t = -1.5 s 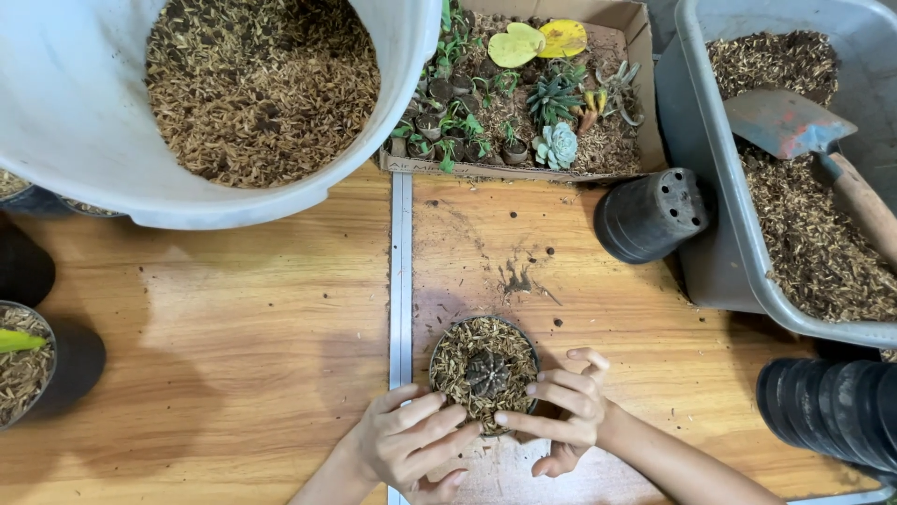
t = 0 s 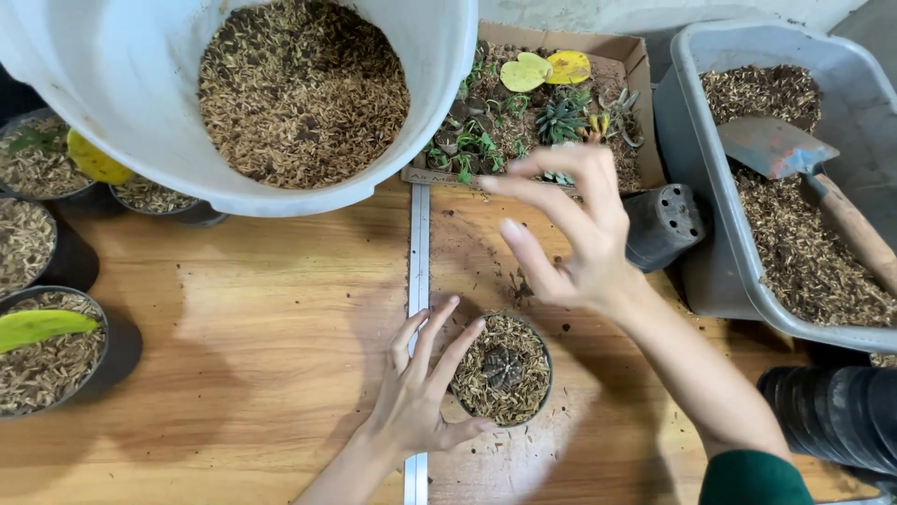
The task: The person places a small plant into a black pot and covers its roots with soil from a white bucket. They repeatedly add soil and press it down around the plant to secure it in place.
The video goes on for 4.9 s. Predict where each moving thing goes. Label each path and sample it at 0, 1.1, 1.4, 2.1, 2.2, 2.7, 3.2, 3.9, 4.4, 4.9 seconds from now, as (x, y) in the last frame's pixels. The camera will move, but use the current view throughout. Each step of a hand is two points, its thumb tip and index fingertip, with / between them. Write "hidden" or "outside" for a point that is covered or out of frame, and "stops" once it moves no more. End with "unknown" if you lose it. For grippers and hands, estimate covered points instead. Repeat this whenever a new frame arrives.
left hand: (490, 425)/(478, 325) (493, 445)/(458, 330) (493, 445)/(460, 334) (492, 442)/(471, 331) (490, 440)/(470, 329) (489, 439)/(472, 332) (498, 431)/(472, 335) (498, 429)/(500, 370) (499, 427)/(502, 366) (497, 435)/(498, 368)
right hand: (506, 223)/(493, 185) (359, 125)/(309, 135) (326, 122)/(315, 118) (520, 321)/(506, 306) (520, 326)/(508, 311) (549, 357)/(537, 312) (536, 303)/(531, 272) (341, 154)/(284, 149) (300, 127)/(289, 121) (537, 327)/(515, 307)

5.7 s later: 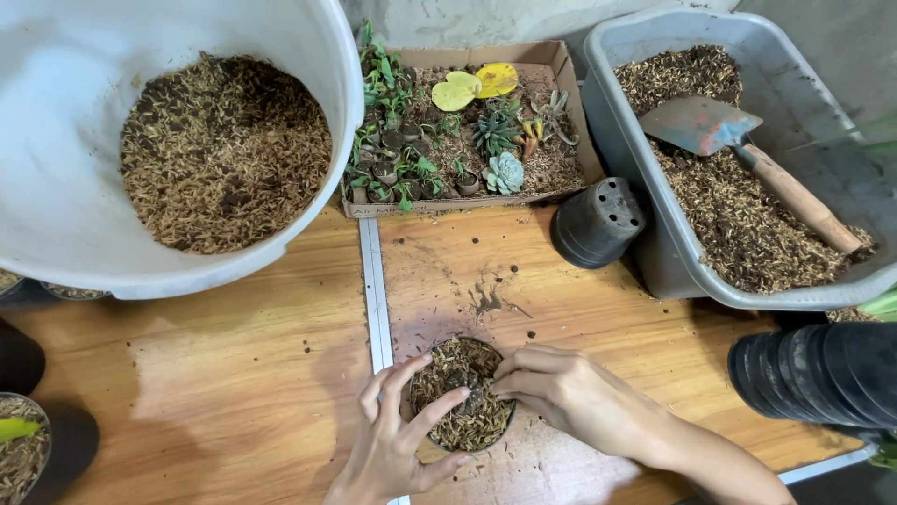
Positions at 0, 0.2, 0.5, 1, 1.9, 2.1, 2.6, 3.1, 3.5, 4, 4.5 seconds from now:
right hand: (508, 401)/(495, 394) (514, 416)/(488, 415) (541, 402)/(497, 402) (505, 398)/(496, 390) (501, 361)/(470, 362) (482, 372)/(479, 362) (512, 363)/(479, 349) (520, 375)/(489, 347) (519, 394)/(487, 355) (520, 403)/(486, 374) (520, 409)/(479, 400)

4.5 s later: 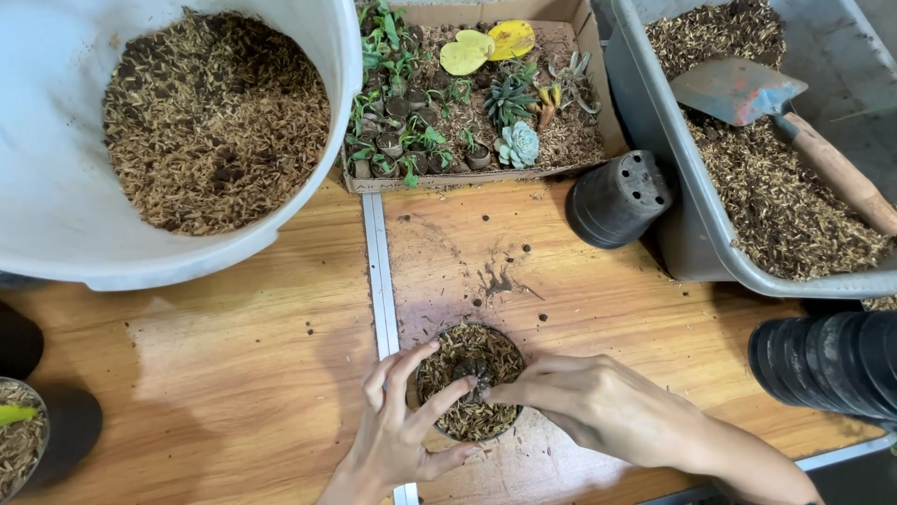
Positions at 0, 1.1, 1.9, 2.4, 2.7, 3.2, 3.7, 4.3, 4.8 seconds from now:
left hand: (474, 446)/(466, 377) (479, 447)/(467, 378) (502, 484)/(420, 330) (524, 474)/(443, 321) (528, 468)/(444, 322) (447, 452)/(444, 318) (493, 498)/(434, 341) outside/(481, 378) outside/(473, 387)
right hand: (533, 404)/(490, 395) (541, 417)/(477, 414) (478, 449)/(452, 302) (474, 456)/(445, 307) (474, 454)/(447, 307) (479, 457)/(475, 296) (496, 473)/(465, 311) (489, 468)/(475, 320) (465, 469)/(466, 321)

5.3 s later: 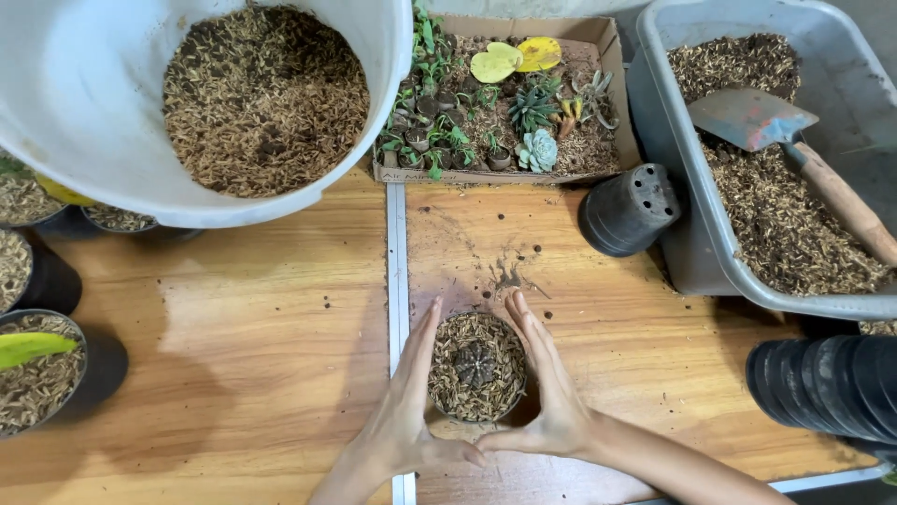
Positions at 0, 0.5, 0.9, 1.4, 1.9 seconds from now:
small black pot with dark round cactus: (476, 368) (427, 378) (207, 336) (114, 288) (91, 282)
left hand: (485, 460)/(432, 310) (464, 482)/(366, 332) (178, 423)/(109, 372) (136, 387)/(102, 346) (154, 378)/(104, 355)
right hand: (474, 450)/(525, 312) (433, 438)/(454, 315) (216, 399)/(225, 276) (124, 345)/(138, 233) (88, 340)/(142, 238)

